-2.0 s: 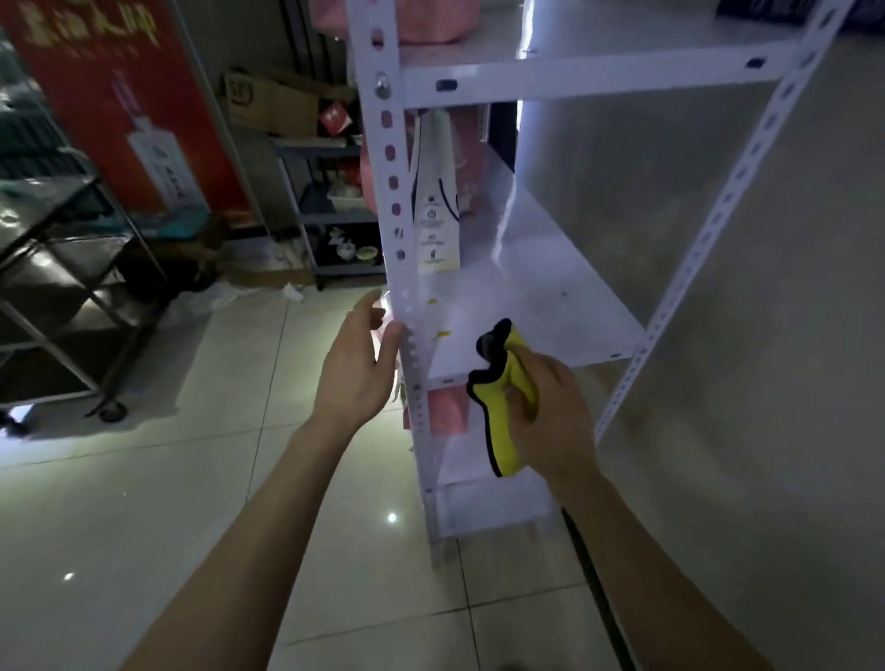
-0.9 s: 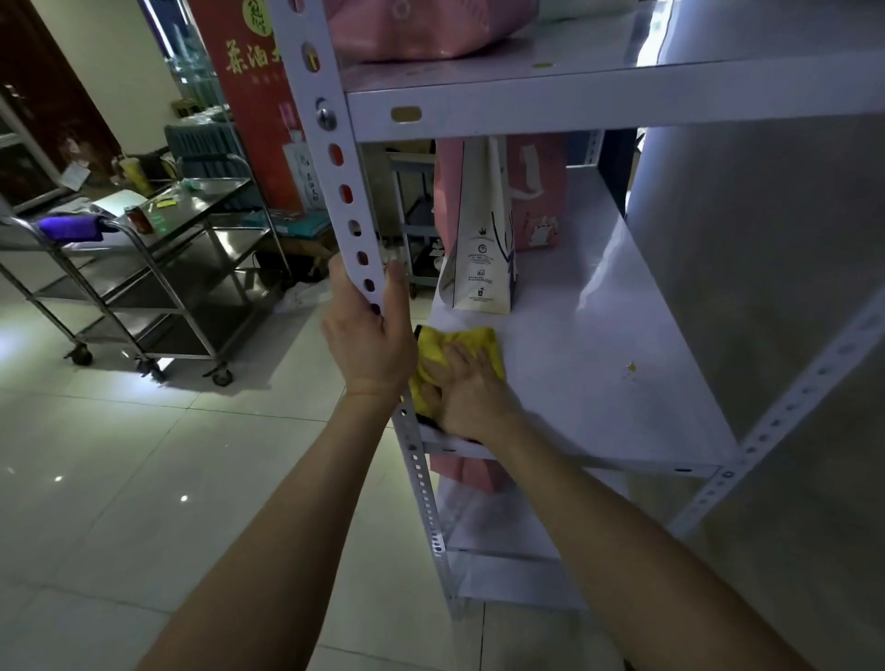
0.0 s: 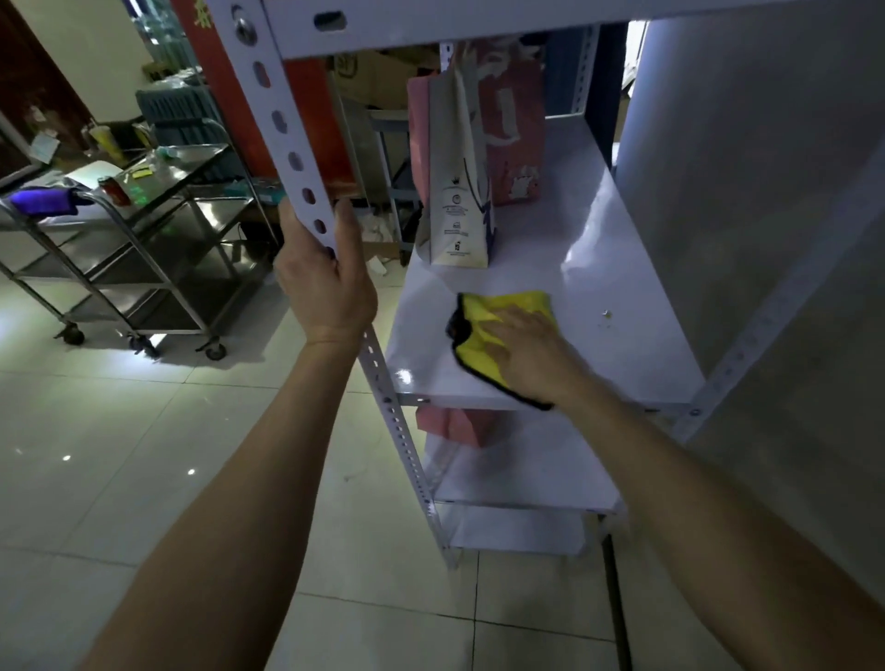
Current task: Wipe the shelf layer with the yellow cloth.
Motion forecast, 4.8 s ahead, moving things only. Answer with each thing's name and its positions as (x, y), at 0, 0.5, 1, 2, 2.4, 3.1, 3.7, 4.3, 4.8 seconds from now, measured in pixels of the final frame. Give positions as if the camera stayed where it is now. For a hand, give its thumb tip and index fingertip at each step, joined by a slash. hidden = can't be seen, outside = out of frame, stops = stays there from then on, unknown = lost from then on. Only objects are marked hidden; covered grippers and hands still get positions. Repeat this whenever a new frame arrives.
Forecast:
yellow cloth with black trim: (498, 339) (423, 345) (602, 293) (433, 318) (600, 288) (611, 280) (606, 372) (555, 345) outside
left hand: (334, 199)/(321, 202) (331, 197)/(317, 202) (329, 204)/(322, 209) (329, 202)/(320, 215) (402, 263)/(362, 230) (477, 324)/(459, 320) (481, 324)/(468, 328) (415, 242)/(417, 236) outside
right hand: (492, 342)/(490, 326) (403, 367)/(396, 353) (579, 301)/(585, 278) (427, 328)/(414, 307) (589, 304)/(589, 275) (594, 298)/(597, 265) (596, 381)/(595, 353) (590, 306)/(594, 273) outside

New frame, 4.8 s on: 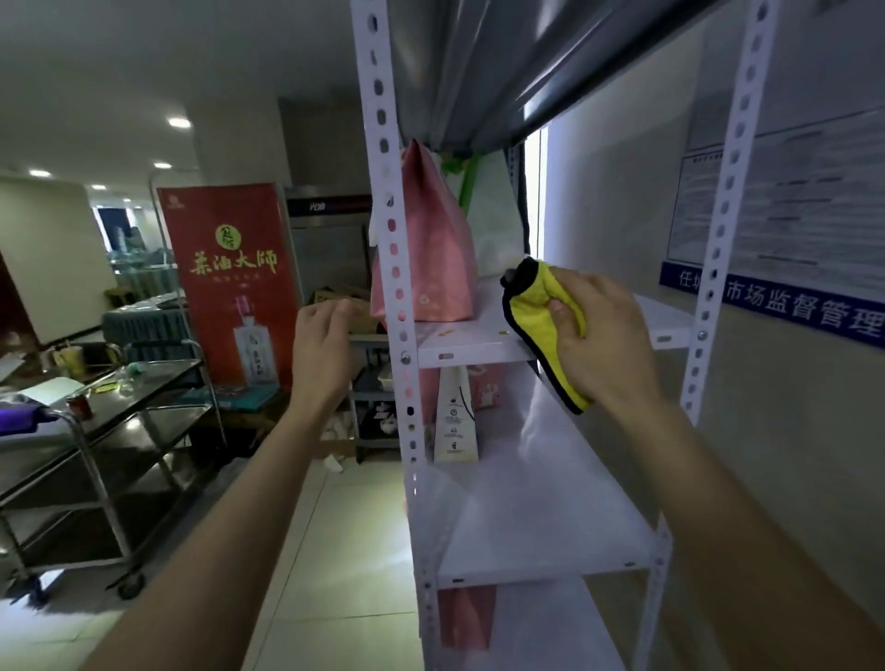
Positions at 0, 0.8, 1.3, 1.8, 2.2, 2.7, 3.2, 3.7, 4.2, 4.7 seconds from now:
yellow cloth with black trim: (542, 325) (524, 336) (453, 340) (482, 338) (524, 336) (528, 336) (547, 341) (594, 309) (533, 294) (597, 320)
left hand: (345, 303)/(367, 311) (376, 285)/(404, 324) (383, 232)/(358, 200) (411, 250)/(357, 195) (411, 251)/(357, 197) (415, 249)/(354, 193) (407, 250)/(371, 199) (483, 292)/(474, 290) (480, 300)/(474, 299) (482, 300)/(478, 293)
right hand: (562, 304)/(551, 272) (542, 318)/(532, 301) (456, 319)/(437, 302) (476, 318)/(458, 315) (525, 313)/(508, 311) (531, 311)/(517, 314) (552, 317)/(536, 305) (596, 294)/(594, 288) (527, 292)/(531, 287) (598, 304)/(583, 288)

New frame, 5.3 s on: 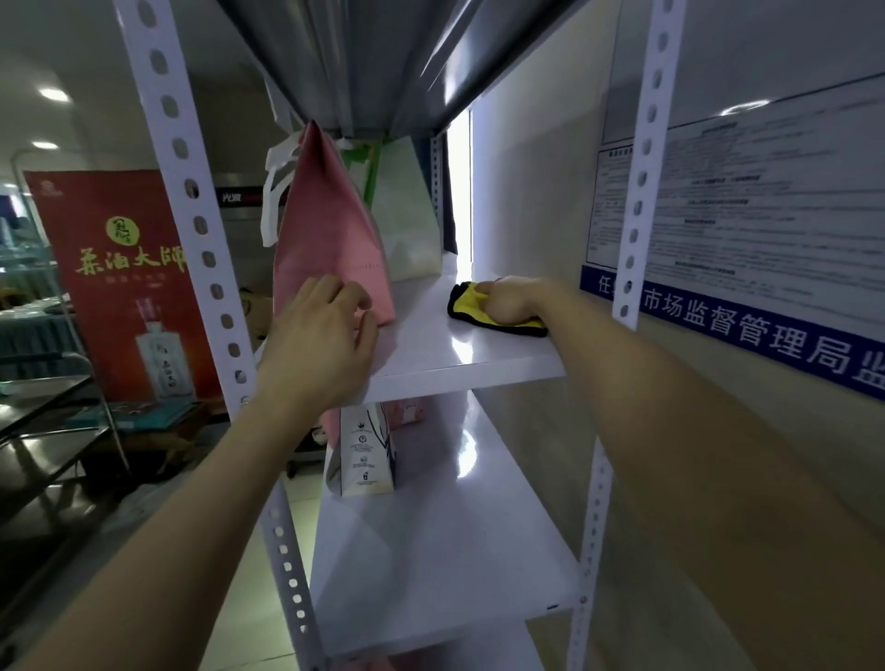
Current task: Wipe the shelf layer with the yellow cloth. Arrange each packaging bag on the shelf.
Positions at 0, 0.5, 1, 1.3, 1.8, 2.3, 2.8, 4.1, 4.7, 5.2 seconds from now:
yellow cloth with black trim: (487, 307) (463, 354) (361, 376) (398, 512) (393, 599) (394, 613) (392, 618) (343, 576) stops
left hand: (364, 309)/(358, 307) (234, 344)/(226, 291) (219, 395)/(218, 309) (235, 498)/(221, 438) (268, 637)/(260, 582) (275, 620)/(267, 576) (257, 640)/(256, 597) (36, 647)/(69, 616) (143, 493)/(167, 479) (233, 441)/(255, 428)
right hand: (488, 301)/(481, 286) (454, 341)/(443, 319) (374, 417)/(338, 377) (424, 567)/(384, 515) (394, 657)/(371, 606) outside/(369, 634) outside/(365, 620) (136, 635)/(164, 595) (179, 509)/(203, 494) (241, 466)/(268, 454)

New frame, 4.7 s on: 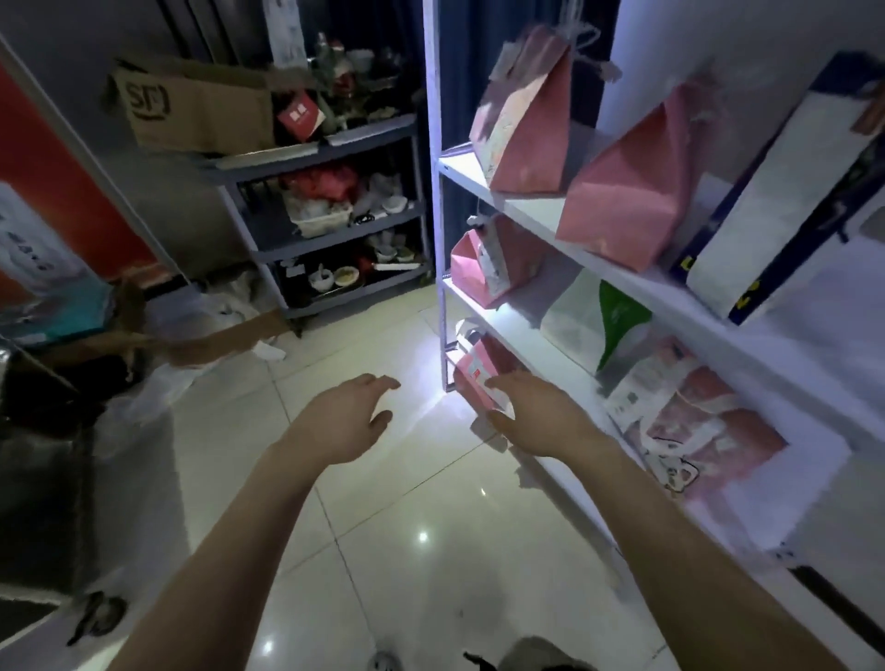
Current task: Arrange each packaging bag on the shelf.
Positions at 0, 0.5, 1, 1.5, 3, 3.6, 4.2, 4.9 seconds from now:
left hand: (387, 410)/(395, 381) (460, 301)/(478, 275) (528, 201)/(551, 177) (533, 125)/(566, 98) outside outside outside (561, 148)/(564, 145)
right hand: (490, 410)/(488, 381) (538, 329)/(553, 303) (583, 237)/(597, 230) (569, 143)/(598, 115) outside outside outside (752, 298)/(786, 243)

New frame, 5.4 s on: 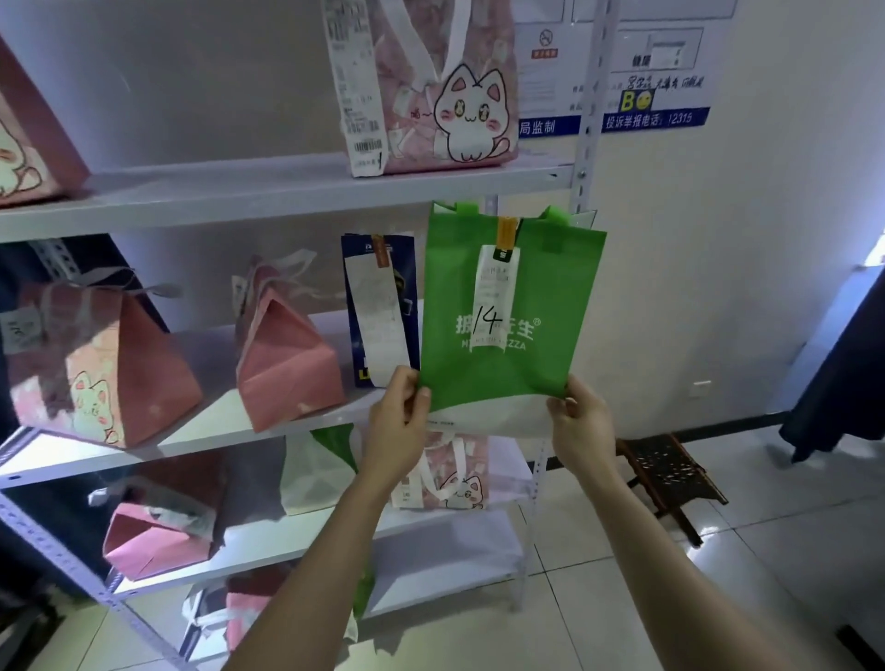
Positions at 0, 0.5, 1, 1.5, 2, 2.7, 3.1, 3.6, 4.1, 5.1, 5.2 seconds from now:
green and white bag marked 14: (501, 321) (451, 313) (431, 320) (442, 317) stops
pink cat bag marked 1: (426, 76) (426, 76) (426, 76) (426, 76) (429, 71) (238, 85) (165, 86) (129, 94) stops
pink cat bag with long receipt marked 3: (30, 138) (30, 138) (30, 138) (30, 138) (30, 138) (30, 138) (30, 138) (30, 138) (30, 138) outside outside
left hand: (426, 388)/(426, 392) (404, 367)/(398, 366) (394, 379)/(394, 370) (380, 327)/(376, 312) (380, 141)/(341, 99) (209, 194)/(150, 127) (114, 206)/(52, 132) outside outside outside outside
right hand: (560, 405)/(539, 376) (511, 373)/(490, 362) (496, 365)/(483, 362) (499, 291)/(501, 282) (469, 107)/(516, 68) (294, 165)/(297, 87) (191, 174)/(203, 98) outside outside outside (38, 300)/(30, 320)

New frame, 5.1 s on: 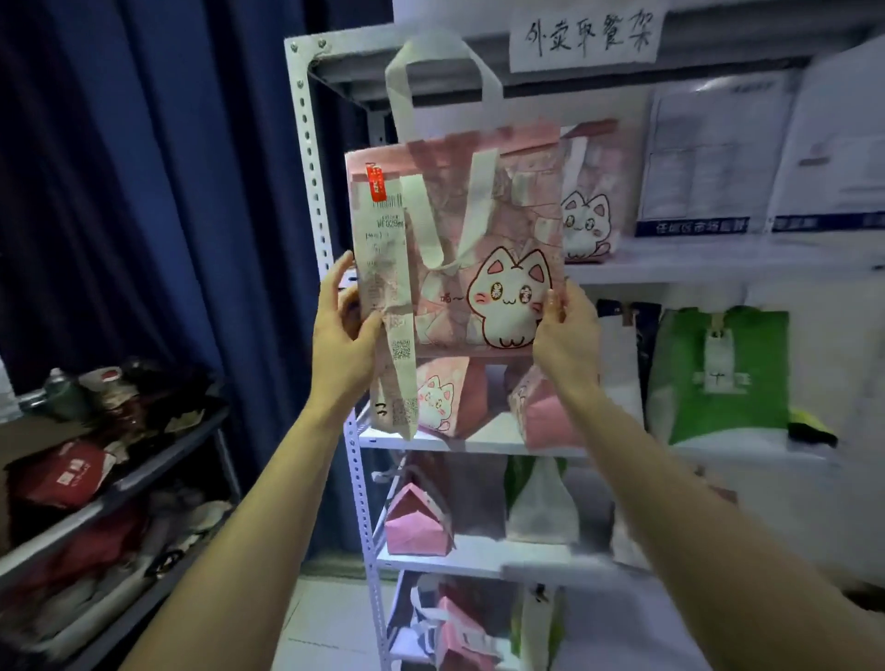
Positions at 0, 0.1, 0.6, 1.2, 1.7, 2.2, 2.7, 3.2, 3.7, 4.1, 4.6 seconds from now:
pink cat bag marked 1: (590, 196) (590, 196) (590, 196) (590, 196) (590, 196) (590, 196) (590, 196) (544, 198) (433, 203) (403, 205) (402, 202)
pink cat bag with long receipt marked 3: (460, 249) (496, 259) (669, 228) (747, 160) (739, 159) (720, 189) (732, 192) stops
left hand: (391, 308)/(356, 257) (418, 324)/(391, 282) (580, 285)/(592, 271) (656, 228)/(663, 206) (700, 222)/(697, 204) (713, 239)/(693, 219) (674, 231)/(654, 200) (490, 217)/(465, 204) (397, 254)/(377, 223) (374, 263)/(334, 229) (393, 274)/(393, 252)
right hand: (553, 292)/(541, 304) (599, 314)/(583, 325) (781, 326)/(776, 272) (843, 257)/(862, 208) (846, 239)/(871, 198) (819, 246)/(837, 217) (829, 198)/(861, 169) (589, 237)/(619, 210) (462, 253)/(488, 229) (427, 257)/(456, 232) (476, 260)/(491, 240)

